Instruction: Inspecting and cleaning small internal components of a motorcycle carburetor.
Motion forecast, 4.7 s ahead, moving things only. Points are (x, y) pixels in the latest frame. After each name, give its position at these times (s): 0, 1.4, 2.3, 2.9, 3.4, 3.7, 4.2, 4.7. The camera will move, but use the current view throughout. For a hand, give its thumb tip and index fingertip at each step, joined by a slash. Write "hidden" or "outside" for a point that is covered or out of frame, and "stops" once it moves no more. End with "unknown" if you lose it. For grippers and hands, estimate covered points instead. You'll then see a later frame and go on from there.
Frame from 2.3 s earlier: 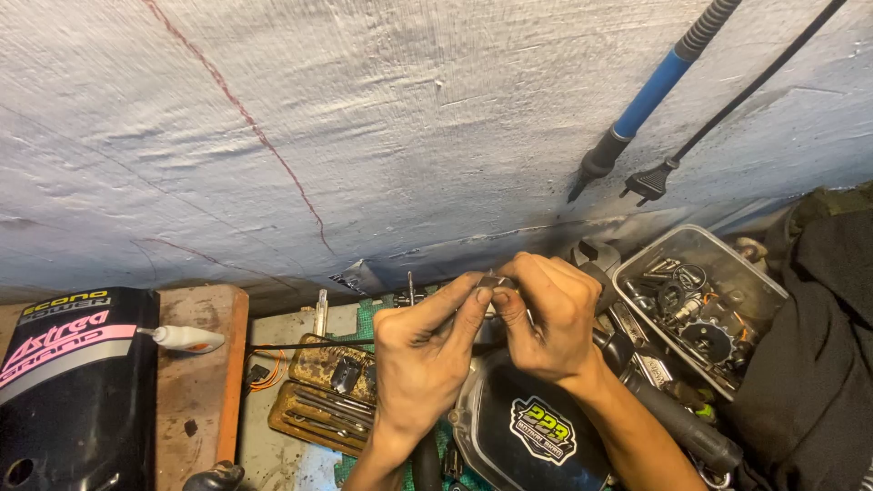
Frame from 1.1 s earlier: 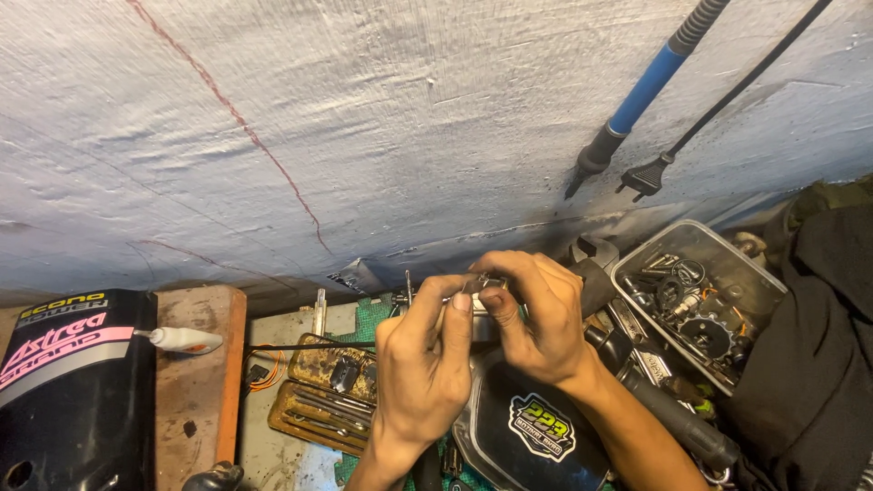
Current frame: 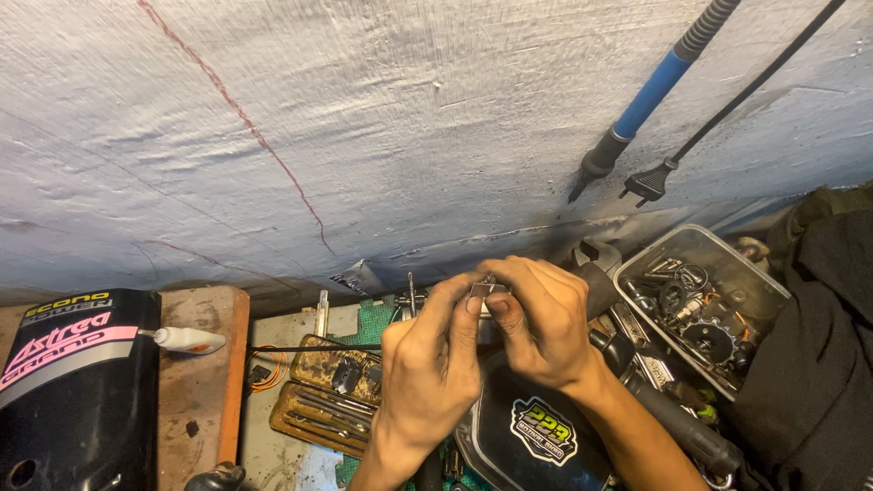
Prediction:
yellow utility knife: (496, 288) (498, 280) (479, 279) (478, 268) (489, 277) (485, 271) stops
tiny carburetor part: (477, 285) (483, 280) (464, 280) (463, 271) stops
left hand: (477, 297)/(479, 274) (482, 293)/(479, 265) (458, 282)/(473, 301) (466, 277)/(477, 288) (466, 278)/(468, 271) (465, 274)/(466, 268) (462, 279)/(462, 267) (467, 282)/(462, 265)
right hand: (484, 295)/(486, 268) (492, 280)/(492, 262) (483, 279)/(476, 271) (481, 271)/(482, 251) (483, 282)/(496, 251) (481, 276)/(489, 248) stops

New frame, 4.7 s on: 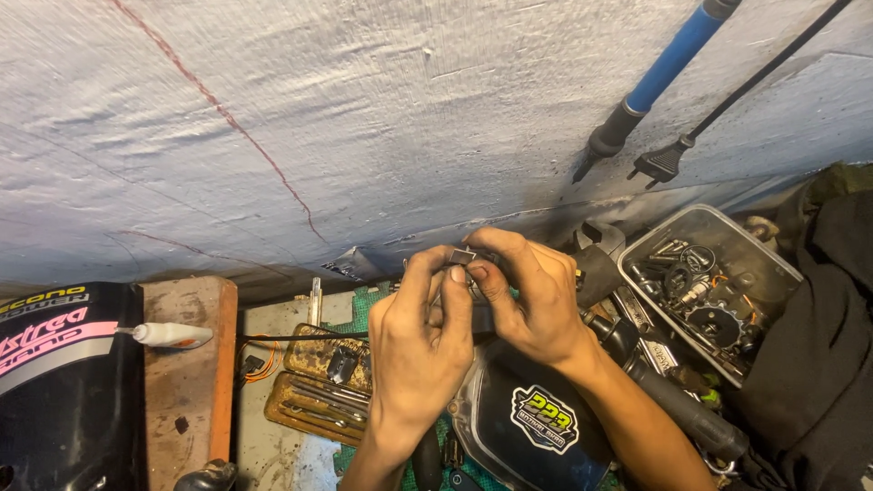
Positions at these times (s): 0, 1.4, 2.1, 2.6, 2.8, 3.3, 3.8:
yellow utility knife: (472, 258) (498, 262) (502, 266) (503, 266) (503, 268) (524, 232) (546, 297)
tiny carburetor part: (456, 259) (466, 260) (472, 262) (475, 263) (476, 265) (476, 265) (463, 269)
left hand: (460, 270)/(454, 251) (470, 270)/(476, 250) (473, 276)/(477, 249) (476, 281)/(474, 252) (476, 281)/(475, 248) (467, 275)/(468, 264) (469, 276)/(464, 281)
right hand: (470, 262)/(478, 236) (479, 267)/(492, 231) (483, 270)/(494, 233) (488, 269)/(496, 234) (486, 272)/(494, 235) (514, 230)/(516, 211) (505, 313)/(499, 285)

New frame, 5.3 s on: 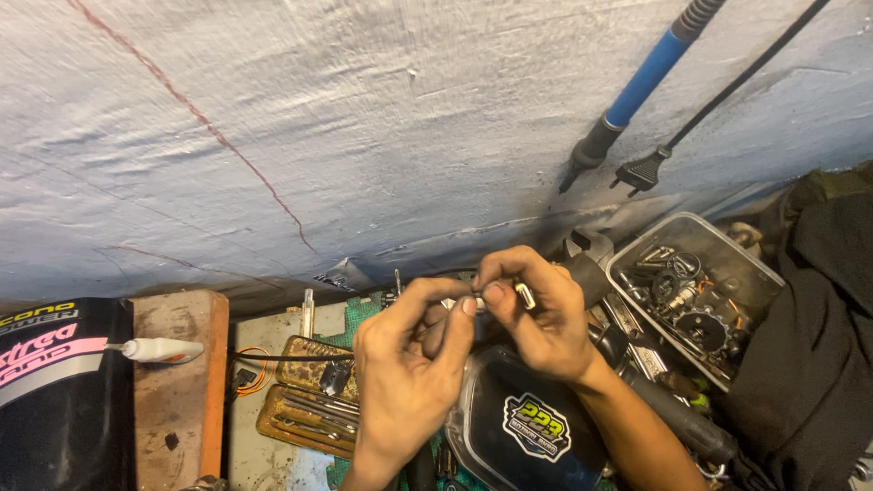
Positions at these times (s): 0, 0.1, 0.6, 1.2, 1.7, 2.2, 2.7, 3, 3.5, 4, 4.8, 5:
yellow utility knife: (525, 295) (522, 293) (481, 290) (474, 293) (475, 297) (484, 302) (479, 298) (482, 297) (486, 290) stops
tiny carburetor part: (475, 293) (473, 289) (454, 290) (456, 295) (457, 299) (468, 305) (462, 300) (465, 300) (476, 290) stops
left hand: (468, 302)/(464, 290) (462, 297)/(461, 286) (446, 301)/(451, 284) (457, 305)/(461, 279) (464, 306)/(465, 288) (471, 316)/(473, 288) (462, 302)/(459, 280) (476, 313)/(464, 283) (472, 306)/(466, 273) (457, 302)/(464, 277) (466, 303)/(462, 273) (473, 303)/(464, 272)
right hand: (489, 288)/(485, 275) (488, 293)/(486, 273) (472, 292)/(475, 274) (470, 295)/(468, 270) (473, 296)/(471, 273) (480, 303)/(476, 278) (477, 298)/(476, 276) (479, 297)/(481, 278) (481, 291)/(489, 285) (484, 289)/(488, 279) stops

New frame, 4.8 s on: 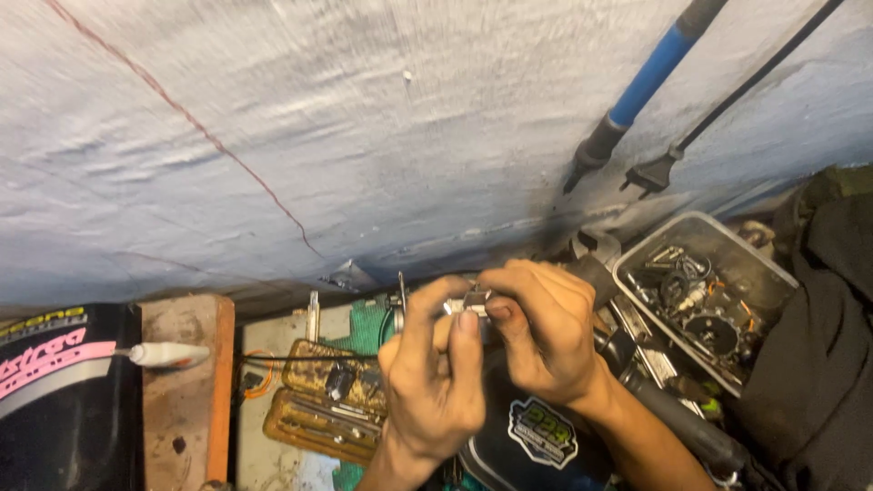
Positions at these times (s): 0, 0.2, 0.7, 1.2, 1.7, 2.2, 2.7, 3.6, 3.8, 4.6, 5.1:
yellow utility knife: (486, 296) (486, 297) (491, 291) (507, 266) (511, 280) (484, 292) (491, 294) (532, 290) (513, 296) (482, 296) (477, 301)
left hand: (468, 311)/(463, 280) (476, 310)/(466, 280) (475, 304)/(466, 274) (452, 292)/(459, 286) (472, 301)/(471, 285) (466, 297)/(455, 283) (468, 301)/(462, 276) (482, 309)/(484, 300) (459, 307)/(456, 296) (463, 308)/(464, 296) (455, 301)/(447, 287)
right hand: (488, 297)/(488, 281) (484, 301)/(486, 286) (489, 293)/(489, 284) (516, 271)/(508, 260) (511, 279)/(510, 274) (480, 292)/(483, 284) (490, 290)/(492, 285) (495, 298)/(492, 287) (485, 302)/(479, 266) (484, 298)/(484, 279) (482, 301)/(480, 287)

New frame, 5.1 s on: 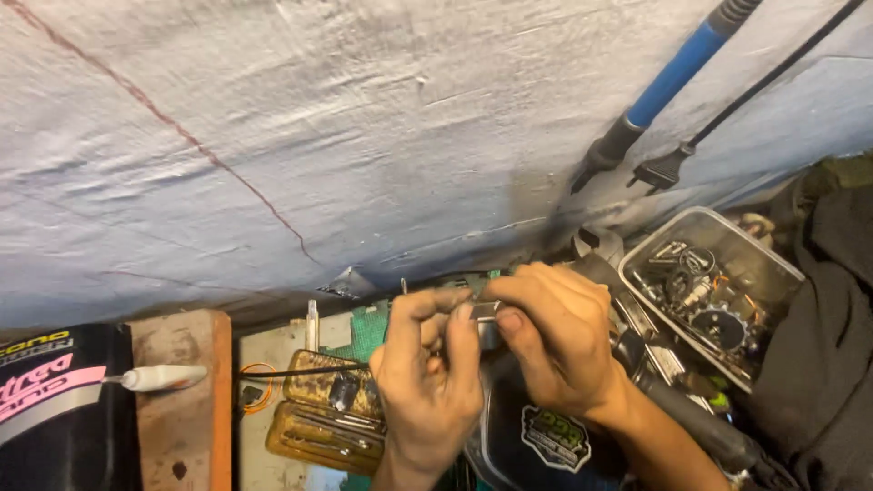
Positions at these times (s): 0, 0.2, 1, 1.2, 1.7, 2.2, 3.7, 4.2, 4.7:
yellow utility knife: (492, 310) (486, 312) (548, 305) (552, 301) (551, 309) (511, 312) (512, 314) (515, 315) (533, 286)
tiny carburetor part: (468, 303) (465, 307) (502, 305) (503, 308) (501, 309) (477, 308) (493, 313) (494, 315) (507, 308)
left hand: (468, 310)/(459, 295) (463, 313)/(464, 301) (493, 318)/(492, 300) (501, 320)/(496, 304) (498, 315)/(497, 310) (471, 316)/(478, 302) (492, 316)/(488, 291) (489, 321)/(486, 302) (500, 312)/(496, 297)
right hand: (499, 310)/(495, 295) (493, 315)/(492, 297) (510, 312)/(509, 284) (514, 307)/(508, 293) (511, 310)/(513, 291) (510, 312)/(507, 288) (517, 312)/(515, 303) (517, 312)/(511, 297) (543, 291)/(527, 281)

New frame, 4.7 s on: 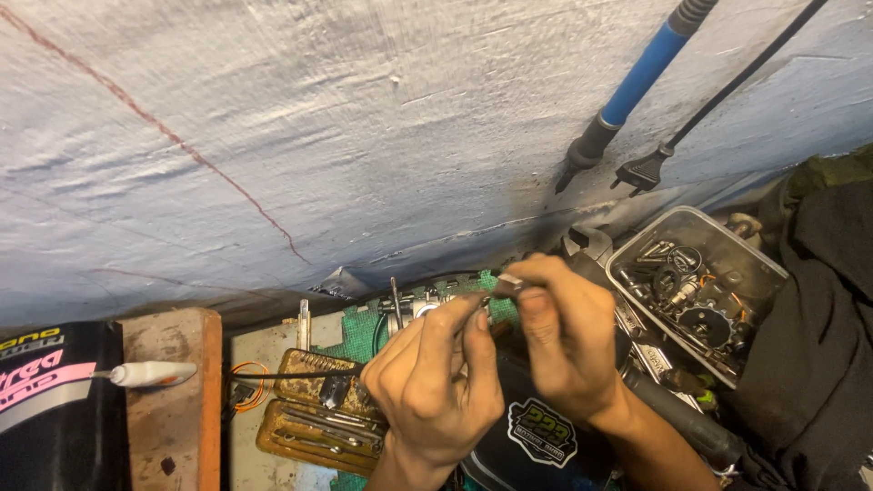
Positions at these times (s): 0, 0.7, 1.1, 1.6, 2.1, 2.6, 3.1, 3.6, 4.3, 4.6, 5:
yellow utility knife: (511, 282) (535, 302) (538, 289) (506, 303) (488, 313) (486, 309) (532, 299) (531, 297) (484, 318) stops
tiny carburetor part: (484, 304) (484, 305) (493, 301) (468, 309) (456, 313) (460, 310) (481, 299) (480, 316) (457, 315) (460, 315) (469, 312)
left hand: (478, 309)/(474, 293) (477, 310)/(468, 310) (491, 310)/(484, 299) (464, 318)/(465, 298) (456, 322)/(457, 295) (460, 311)/(447, 294) (478, 309)/(473, 304) (477, 327)/(479, 327) (454, 326)/(458, 310) (459, 328)/(463, 308) (469, 328)/(464, 305)
right hand: (520, 287)/(507, 278) (495, 303)/(490, 288) (502, 296)/(505, 287) (510, 314)/(494, 295) (480, 318)/(482, 303) (486, 314)/(485, 303) (491, 302)/(488, 282) (498, 309)/(488, 293) (480, 319)/(483, 305) (481, 319)/(483, 302) (484, 311)/(490, 307)

